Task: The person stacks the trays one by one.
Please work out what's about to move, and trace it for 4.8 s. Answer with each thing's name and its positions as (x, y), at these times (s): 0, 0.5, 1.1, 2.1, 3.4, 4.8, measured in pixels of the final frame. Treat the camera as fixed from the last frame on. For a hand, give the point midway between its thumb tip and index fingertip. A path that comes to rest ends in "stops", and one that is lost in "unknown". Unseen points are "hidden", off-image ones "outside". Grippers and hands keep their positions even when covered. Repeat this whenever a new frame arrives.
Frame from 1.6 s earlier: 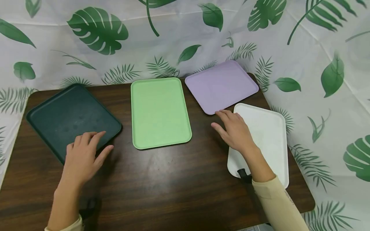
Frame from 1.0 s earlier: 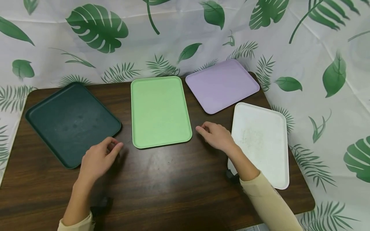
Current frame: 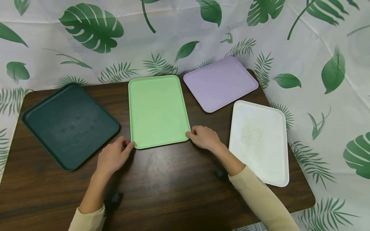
light green tray: (158, 110) (158, 111) (158, 111) (158, 115) (164, 138) (164, 149)
left hand: (134, 145) (135, 145) (135, 145) (133, 149) (135, 181) (138, 191)
right hand: (192, 136) (193, 135) (194, 135) (196, 136) (205, 165) (203, 179)

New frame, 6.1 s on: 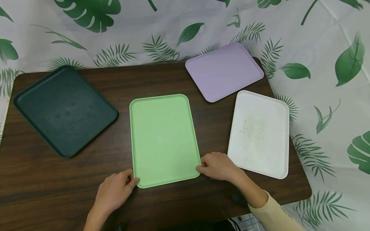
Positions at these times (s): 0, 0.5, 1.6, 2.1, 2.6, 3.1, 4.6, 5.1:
left hand: (138, 183) (139, 183) (205, 164) (230, 162) (229, 159) (230, 158) (229, 152) (227, 150)
right hand: (205, 169) (204, 169) (250, 162) (281, 167) (289, 177) (286, 176) (283, 173) (283, 172)

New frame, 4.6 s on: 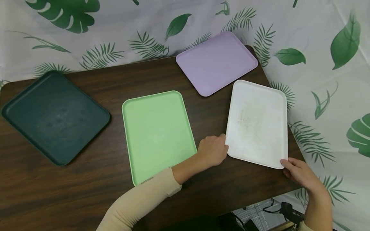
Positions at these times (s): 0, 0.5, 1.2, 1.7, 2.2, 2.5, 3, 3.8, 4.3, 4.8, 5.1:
white tray: (257, 123) (258, 120) (241, 114) (215, 108) (189, 117) (177, 122) (159, 131) (153, 135) (154, 136) stops
left hand: (226, 146) (224, 145) (206, 145) (181, 150) (159, 166) (146, 172) (130, 183) (126, 183) (127, 182) stops
right hand: (283, 164) (283, 163) (273, 158) (251, 152) (232, 157) (223, 162) (211, 167) (200, 168) stops

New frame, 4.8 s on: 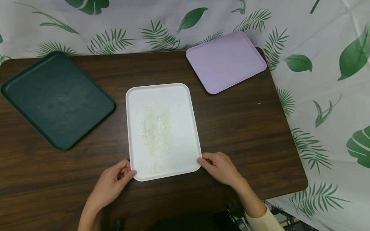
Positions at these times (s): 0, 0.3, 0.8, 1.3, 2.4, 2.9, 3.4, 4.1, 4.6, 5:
left hand: (134, 174) (135, 174) (135, 174) (136, 175) (128, 173) (102, 168) (80, 166) (67, 165) (63, 158) (61, 154)

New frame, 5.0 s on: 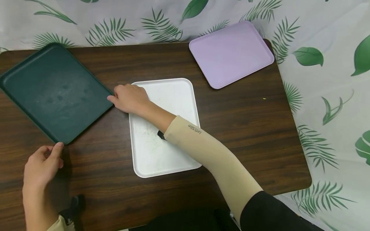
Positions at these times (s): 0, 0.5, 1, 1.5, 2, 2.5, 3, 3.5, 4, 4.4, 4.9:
dark green tray: (57, 92) (57, 92) (56, 91) (57, 92) (59, 95) (63, 98) (67, 100) (69, 100) (77, 97) (96, 92) (125, 95)
right hand: (117, 101) (115, 100) (113, 98) (117, 100) (118, 102) (122, 103) (124, 103) (128, 105) (142, 109) (160, 115) (181, 125)

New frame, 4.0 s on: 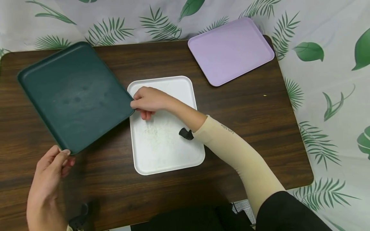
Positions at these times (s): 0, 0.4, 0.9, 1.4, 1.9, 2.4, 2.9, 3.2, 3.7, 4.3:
dark green tray: (77, 96) (95, 91) (123, 93) (153, 103) (169, 115) (169, 122) (167, 123) stops
left hand: (71, 154) (85, 152) (105, 151) (123, 155) (134, 165) (133, 170) stops
right hand: (142, 107) (160, 113) (181, 123) (200, 140) (211, 156) (209, 163) stops

